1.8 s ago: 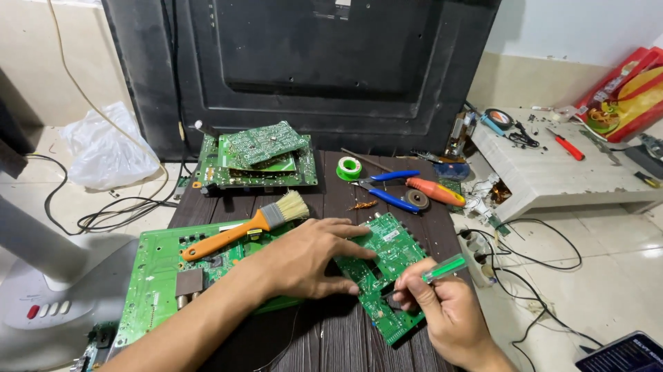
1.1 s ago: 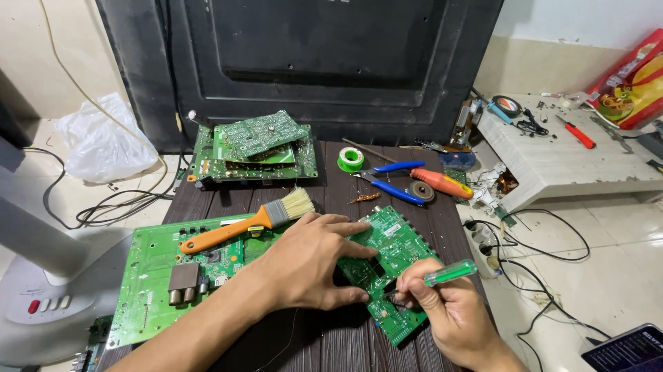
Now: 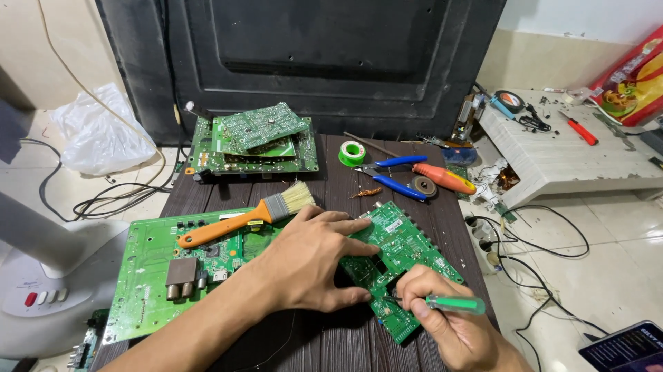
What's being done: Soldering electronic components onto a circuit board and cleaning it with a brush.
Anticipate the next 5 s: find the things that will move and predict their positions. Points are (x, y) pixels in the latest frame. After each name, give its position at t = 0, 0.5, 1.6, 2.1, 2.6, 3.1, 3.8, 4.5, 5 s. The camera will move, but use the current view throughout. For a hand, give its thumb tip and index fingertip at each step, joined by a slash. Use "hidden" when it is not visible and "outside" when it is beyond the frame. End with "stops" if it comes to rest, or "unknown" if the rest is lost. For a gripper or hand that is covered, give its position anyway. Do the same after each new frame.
green-handled screwdriver: (432, 302) (432, 312) (430, 314) (443, 292) (431, 301) (421, 322) (421, 324) (429, 303) (426, 314)
right hand: (415, 300)/(406, 308) (416, 306)/(407, 314) (414, 311)/(408, 320) (428, 291)/(411, 297) (411, 295)/(400, 306) (402, 314)/(399, 315) (402, 319)/(401, 317) (406, 298)/(408, 297) (400, 305)/(402, 303)

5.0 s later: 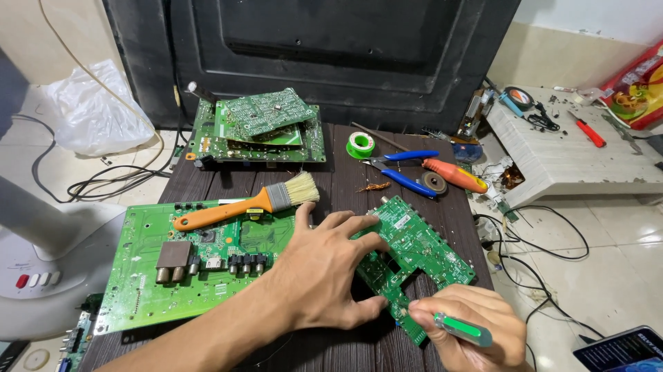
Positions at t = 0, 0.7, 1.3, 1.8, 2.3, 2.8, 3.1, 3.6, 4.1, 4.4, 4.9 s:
green-handled screwdriver: (439, 320) (439, 318) (452, 313) (443, 328) (451, 321) (454, 320) (456, 323) (450, 309) (440, 306) stops
green circuit board with rectangular cutouts: (408, 261) (408, 262) (403, 246) (404, 241) (406, 241) (407, 241) (406, 244) stops
left hand: (382, 308)/(384, 250) (391, 306)/(381, 251) (391, 289)/(372, 242) (391, 286)/(372, 242) (391, 286)/(374, 242) (382, 280)/(387, 272) (386, 284)/(385, 278) (385, 285)/(383, 280) (373, 289)/(382, 281) stops
right hand: (412, 309)/(413, 307) (416, 311)/(416, 302) (417, 295)/(416, 294) (405, 298)/(419, 312) (412, 291)/(425, 308) (412, 289)/(428, 305) (411, 293)/(424, 298) (407, 297)/(421, 311) (412, 295)/(422, 312) (416, 295)/(420, 313) (409, 298)/(419, 311)

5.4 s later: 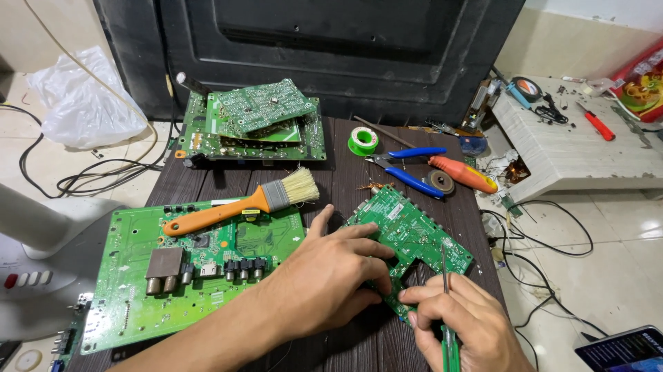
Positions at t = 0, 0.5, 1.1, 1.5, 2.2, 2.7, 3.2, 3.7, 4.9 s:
green-handled screwdriver: (449, 322) (450, 318) (433, 307) (436, 304) (442, 299) (442, 300) (441, 299) (429, 306) (424, 303)
left hand: (375, 303)/(383, 293) (378, 299)/(383, 295) (375, 301)/(378, 293) (378, 298)/(378, 295) (381, 300)/(391, 297) (369, 300)/(381, 298) (373, 307)/(385, 296) (368, 296)/(381, 277) (367, 296)/(378, 274)
right hand: (413, 312)/(425, 325) (408, 309)/(426, 320) (408, 300)/(419, 316) (405, 303)/(422, 312) (406, 302)/(430, 310) (404, 301)/(433, 312) (404, 301)/(433, 312) (422, 304)/(428, 322) (387, 302)/(418, 318)

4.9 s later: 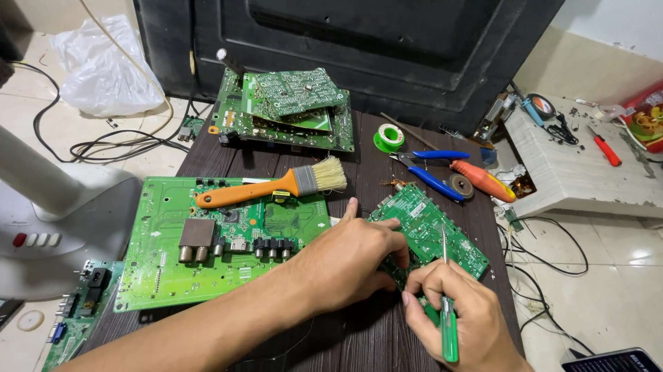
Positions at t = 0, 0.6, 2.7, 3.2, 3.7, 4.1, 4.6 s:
green-handled screwdriver: (446, 299) (456, 299) (485, 339) (485, 356) outside outside outside
orange soldering iron: hidden hidden hidden hidden (517, 341) (517, 341) (463, 325)
left hand: (386, 287)/(400, 267) (385, 291)/(396, 271) (385, 236)/(390, 230) (348, 200)/(345, 182) (371, 213)/(368, 183) (410, 286)/(418, 238) (409, 281)/(420, 241)
right hand: (408, 295)/(441, 312) (415, 298)/(451, 310) (458, 346)/(452, 342) (406, 318)/(425, 346) (414, 354)/(422, 326) (614, 356)/(614, 348) (456, 326)/(464, 329)

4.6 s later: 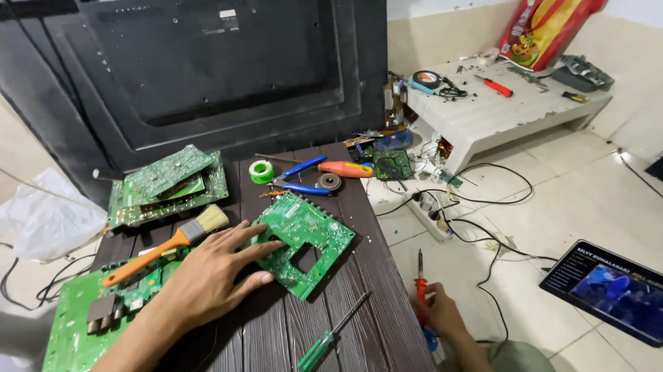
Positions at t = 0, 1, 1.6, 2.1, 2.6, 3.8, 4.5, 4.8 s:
orange soldering iron: (422, 292) (466, 277) (480, 270) (537, 241) (410, 158) (348, 230) (343, 232) (343, 232)
left hand: (272, 277)/(282, 243) (252, 253)/(249, 246) (197, 337)/(181, 333) (212, 308)/(213, 308) (243, 243)/(243, 243) (233, 265)/(237, 270) stops
right hand: (412, 296)/(423, 295) (458, 307)/(460, 289) (483, 283)/(467, 289) (554, 263)/(541, 256) (474, 151)/(443, 143) (356, 208)/(357, 227) stops

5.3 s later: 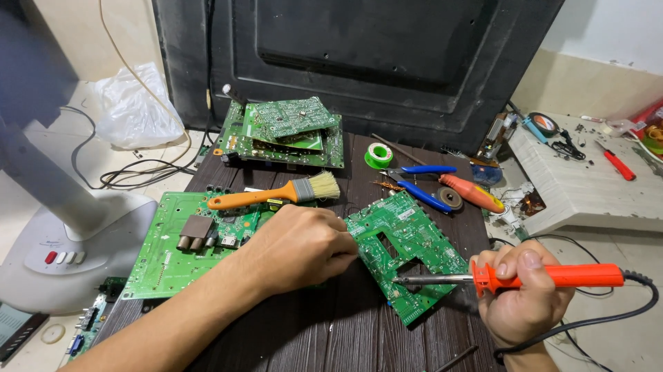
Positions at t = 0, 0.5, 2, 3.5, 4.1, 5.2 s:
thin piece of solder wire: hidden hidden hidden hidden (371, 302) (379, 317)
left hand: (344, 253)/(337, 258) (347, 252)/(330, 258) (345, 250)/(329, 258) (343, 251)/(333, 255) (359, 282)/(360, 277) (371, 283)/(361, 280)

